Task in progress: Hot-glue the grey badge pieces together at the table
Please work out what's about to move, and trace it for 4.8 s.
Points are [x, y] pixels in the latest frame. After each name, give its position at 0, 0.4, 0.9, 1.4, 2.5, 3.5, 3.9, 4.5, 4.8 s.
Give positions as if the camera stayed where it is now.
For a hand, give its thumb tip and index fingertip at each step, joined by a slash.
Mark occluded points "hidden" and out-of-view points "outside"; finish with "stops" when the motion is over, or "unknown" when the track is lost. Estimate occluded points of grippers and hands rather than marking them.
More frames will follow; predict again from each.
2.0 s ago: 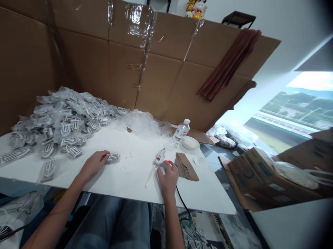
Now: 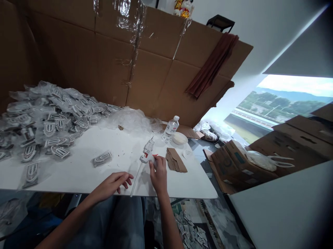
white hot glue gun with red trigger: [148, 153] [143, 154] [141, 155] [141, 155] [138, 156] stops
left hand: [129, 173]/[133, 178] [130, 184]/[135, 194] [130, 189]/[130, 200] [129, 190]/[129, 199] [128, 194]/[120, 199] [127, 194]/[117, 194] [128, 193]/[117, 193] [127, 191]/[116, 192] [127, 190]/[116, 191]
right hand: [153, 162]/[153, 156] [148, 168]/[149, 160] [146, 169]/[147, 161] [145, 168]/[147, 161] [143, 170]/[144, 162] stops

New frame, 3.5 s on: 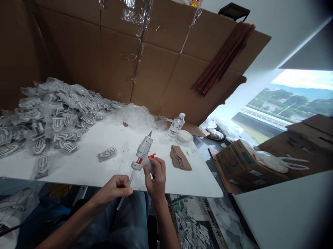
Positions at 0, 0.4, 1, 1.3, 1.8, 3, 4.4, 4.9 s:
white hot glue gun with red trigger: [143, 153] [143, 153] [143, 153] [143, 153] [142, 153] [140, 153] [137, 160] [137, 160]
left hand: [133, 190]/[123, 189] [134, 189]/[122, 188] [133, 186]/[122, 187] [133, 185]/[122, 186] [132, 185]/[122, 186] [134, 183]/[135, 186] [131, 183]/[130, 195] [132, 183]/[130, 195]
right hand: [147, 167]/[149, 159] [148, 167]/[149, 159] [147, 167]/[149, 159] [147, 166]/[148, 158] [147, 167]/[147, 159] [146, 167]/[146, 159] [145, 172]/[142, 158] [145, 173]/[141, 158]

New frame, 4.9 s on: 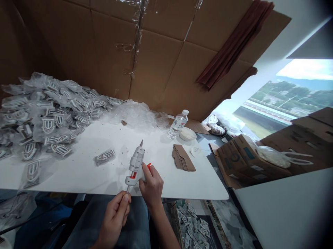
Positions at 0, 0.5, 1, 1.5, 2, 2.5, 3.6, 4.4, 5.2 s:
white hot glue gun with red trigger: [136, 165] [137, 165] [154, 162] [172, 171] [172, 174] [163, 166] [154, 160] [156, 163] [156, 163]
small clear plastic bag: [105, 157] [105, 157] [105, 157] [107, 156] [107, 156] [106, 157] [108, 157] [123, 175] [114, 174]
grey shield-shaped badge piece: [105, 156] [105, 156] [105, 156] [107, 155] [107, 155] [106, 157] [108, 156] [123, 176] [114, 177]
left hand: [131, 194]/[129, 205] [130, 195]/[132, 204] [110, 167]/[110, 167] [105, 163]/[105, 152] [104, 161]/[104, 151] [104, 161]/[103, 151] [105, 160]/[107, 154] [117, 178]/[114, 174] [105, 175]/[105, 171]
right hand: [146, 179]/[141, 162] [146, 179]/[141, 163] [154, 171]/[155, 163] [163, 183]/[159, 177] [163, 187]/[157, 180] [155, 171]/[155, 167] [159, 166]/[160, 160] [126, 171]/[127, 173] [114, 178]/[119, 175]

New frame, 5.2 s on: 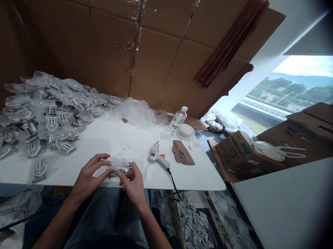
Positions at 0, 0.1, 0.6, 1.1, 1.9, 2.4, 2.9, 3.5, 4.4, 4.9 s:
small clear plastic bag: [118, 167] [118, 168] [120, 173] [117, 176] [118, 173] [112, 164] [113, 167] [113, 168] [111, 168] [108, 159]
grey shield-shaped badge piece: [118, 170] [118, 170] [121, 175] [118, 176] [118, 172] [112, 162] [115, 164] [115, 165] [111, 165] [102, 159]
left hand: [110, 168]/[110, 165] [110, 168]/[110, 169] [111, 165]/[114, 160] [116, 171]/[116, 162] [118, 173]/[121, 157] [111, 163]/[108, 149] [105, 159]/[104, 161] [106, 161]/[102, 160] [113, 168]/[112, 165] [102, 160]/[102, 158]
right hand: [118, 171]/[123, 169] [119, 171]/[123, 168] [123, 170]/[123, 162] [124, 165]/[121, 162] [125, 158]/[125, 162] [115, 168]/[118, 161] [121, 163]/[120, 162] [121, 165]/[119, 161] [117, 166]/[112, 164] [110, 159]/[108, 156]

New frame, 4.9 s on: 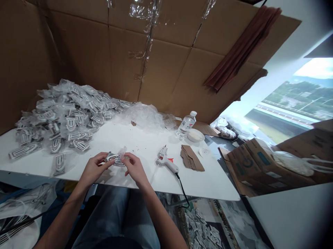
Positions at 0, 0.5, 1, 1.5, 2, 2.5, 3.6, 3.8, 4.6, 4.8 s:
small clear plastic bag: [120, 159] [115, 152] hidden hidden hidden hidden hidden hidden hidden hidden
grey shield-shaped badge piece: [114, 159] [78, 152] [107, 156] [119, 161] [124, 160] stops
grey shield-shaped badge piece: hidden hidden hidden [124, 156] [136, 159] [140, 159] stops
left hand: [114, 160]/[114, 158] [77, 153]/[73, 152] [105, 159]/[103, 155] [119, 162]/[119, 159] [122, 160]/[121, 155] [122, 161]/[120, 155] [118, 162]/[114, 157] stops
right hand: [121, 159]/[119, 156] [113, 143]/[113, 142] [114, 148]/[114, 151] [120, 158]/[123, 149] [136, 160]/[137, 148] [142, 162]/[143, 152] [201, 136]/[200, 135] [202, 137]/[202, 136] [205, 134]/[205, 134] [206, 132]/[205, 133]

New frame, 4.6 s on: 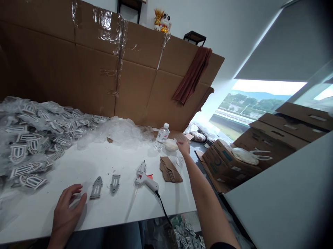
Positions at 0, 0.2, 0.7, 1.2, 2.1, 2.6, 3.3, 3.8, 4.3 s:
left hand: [85, 192]/[82, 186] [86, 192]/[82, 186] [87, 193]/[87, 189] [89, 194]/[92, 191] [93, 195]/[96, 192] [92, 196]/[96, 193] [91, 197]/[95, 194] [111, 190]/[115, 177] [111, 192]/[116, 173]
right hand: [177, 143]/[178, 143] [178, 141]/[178, 141] [140, 158]/[139, 160] [98, 179]/[97, 181] [114, 169]/[109, 169] [118, 174]/[114, 175] [117, 179]/[113, 174] [147, 180]/[148, 171] [146, 184]/[145, 174]

